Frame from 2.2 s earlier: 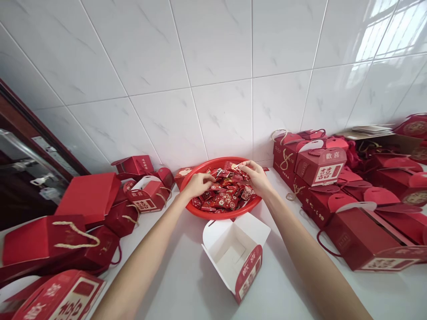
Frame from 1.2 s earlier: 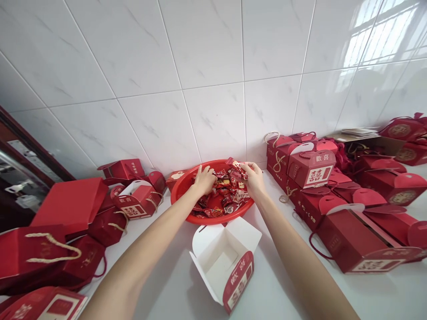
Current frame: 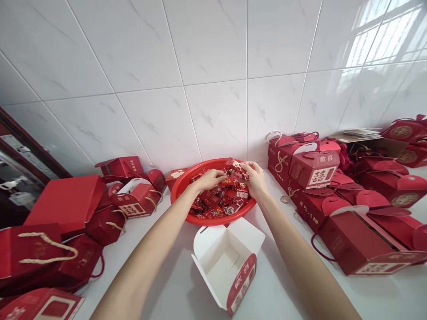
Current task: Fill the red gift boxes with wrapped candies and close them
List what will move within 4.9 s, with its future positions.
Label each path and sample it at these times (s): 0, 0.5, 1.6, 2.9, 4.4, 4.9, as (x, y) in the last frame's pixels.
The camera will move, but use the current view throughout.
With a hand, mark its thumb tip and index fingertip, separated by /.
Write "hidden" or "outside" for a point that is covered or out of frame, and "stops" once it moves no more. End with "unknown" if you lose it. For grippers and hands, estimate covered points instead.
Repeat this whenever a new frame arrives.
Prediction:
bunch of dark red wrapped candies: (237, 170) (237, 171) (236, 171) (246, 194) (241, 207) (232, 291)
red and gold wrapped candy: hidden hidden (222, 185) (213, 234) (218, 275) (218, 275)
left hand: (230, 178)/(224, 184) (207, 204)/(206, 200) (219, 188)/(223, 185) (203, 234)/(215, 223) (210, 236)/(209, 234) (202, 269)/(208, 245)
right hand: (240, 164)/(245, 166) (239, 164)/(244, 166) (237, 164)/(243, 166) (242, 187)/(251, 182) (227, 204)/(237, 201) (216, 237)/(226, 235)

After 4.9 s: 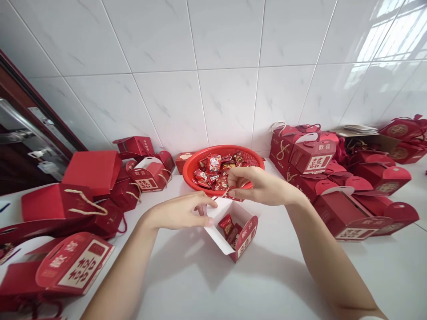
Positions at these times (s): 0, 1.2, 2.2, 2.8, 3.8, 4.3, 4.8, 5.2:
red gift box without cord handles: (233, 229) (233, 239) (231, 241) (231, 238) (411, 159) (337, 153) (344, 155) (344, 155)
left hand: (215, 221)/(217, 208) (223, 228)/(225, 213) (230, 231)/(224, 222) (232, 250)/(238, 223) (208, 215)/(212, 200) (206, 212)/(211, 201) (206, 203)/(209, 194) (157, 173)/(158, 165)
right hand: (229, 194)/(237, 192) (251, 243)/(241, 213) (234, 235)/(238, 214) (224, 247)/(230, 219) (397, 136)/(426, 141) (329, 140)/(339, 143) (328, 112)/(329, 122) (222, 307)/(234, 284)

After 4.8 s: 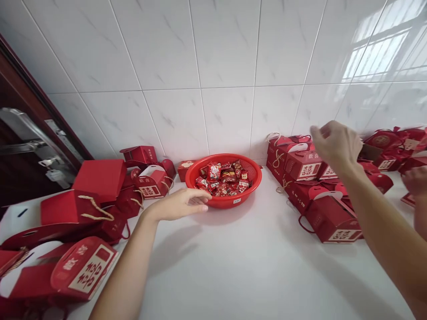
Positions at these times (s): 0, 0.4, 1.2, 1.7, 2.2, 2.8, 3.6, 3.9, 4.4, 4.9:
red gift box with rope handles: (153, 182) (154, 181) (180, 210) (212, 247) (219, 239) (225, 232) (234, 237) (234, 233) (230, 229) (230, 229)
left hand: (210, 207)/(212, 200) (162, 180)/(163, 173) unknown
right hand: (313, 128)/(316, 136) (225, 306)/(236, 285) (218, 224)/(221, 222) (220, 218)/(236, 226) (235, 224)/(244, 226) (251, 229)/(230, 225) (245, 231)/(248, 221) (245, 213)/(253, 210) (232, 192)/(228, 187) (232, 191)/(228, 181)

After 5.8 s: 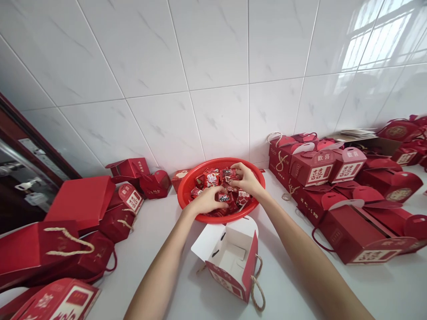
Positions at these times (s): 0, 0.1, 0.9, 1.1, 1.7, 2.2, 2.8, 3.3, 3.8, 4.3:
left hand: (227, 206)/(228, 196) (226, 199)/(225, 189) (219, 186)/(215, 170) (219, 186)/(213, 171) (219, 184)/(216, 181) (223, 191)/(221, 180) (224, 193)/(222, 181) (207, 207)/(215, 203) (224, 195)/(217, 201) (221, 180)/(220, 185)
right hand: (231, 184)/(232, 171) (231, 182)/(232, 169) (232, 179)/(232, 168) (231, 178)/(232, 171) (229, 178)/(233, 175) (227, 188)/(227, 177) (230, 190)/(230, 179) stops

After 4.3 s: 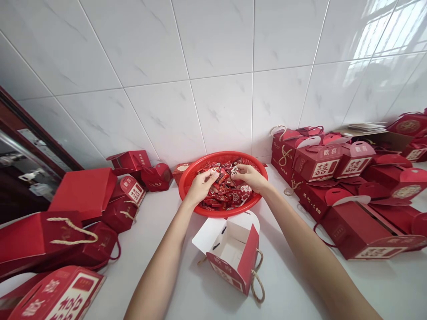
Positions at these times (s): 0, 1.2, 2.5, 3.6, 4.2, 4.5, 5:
red gift box with rope handles: (231, 252) (231, 252) (231, 252) (231, 252) (231, 252) (233, 259) (242, 265)
bunch of red, white and black wrapped candies: (234, 172) (234, 172) (240, 199) (223, 262) hidden hidden hidden
large red patterned candy packet: hidden (222, 183) (211, 184) (213, 188) (229, 254) (229, 254) hidden
left hand: (221, 173)/(221, 179) (225, 185)/(228, 189) (206, 185)/(204, 172) (205, 179)/(205, 172) (199, 181)/(200, 178) (210, 225)/(202, 229) (234, 282)/(231, 258)
right hand: (228, 178)/(231, 174) (230, 175)/(231, 172) (232, 197)/(232, 191) (224, 195)/(229, 195) (232, 216)/(232, 219) (244, 235)/(247, 218) (248, 240)/(250, 221)

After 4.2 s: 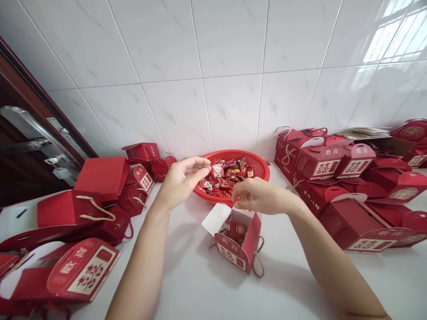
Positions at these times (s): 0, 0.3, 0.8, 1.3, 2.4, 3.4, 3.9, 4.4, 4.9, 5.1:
red gift box with rope handles: (236, 239) (236, 240) (245, 246) (244, 247) (246, 238) (253, 232) (257, 222) (335, 168) (330, 163) (326, 166)
left hand: (211, 169)/(211, 167) (218, 209)/(210, 212) (239, 255)/(236, 237) unknown
right hand: (239, 202)/(238, 205) (248, 220)/(251, 206) (251, 225)/(253, 210) (249, 231)/(248, 225) (269, 223)/(270, 214) (255, 198)/(259, 199) (256, 180)/(264, 187) (364, 115)/(365, 128) (358, 131)/(362, 142) (340, 144)/(346, 151)

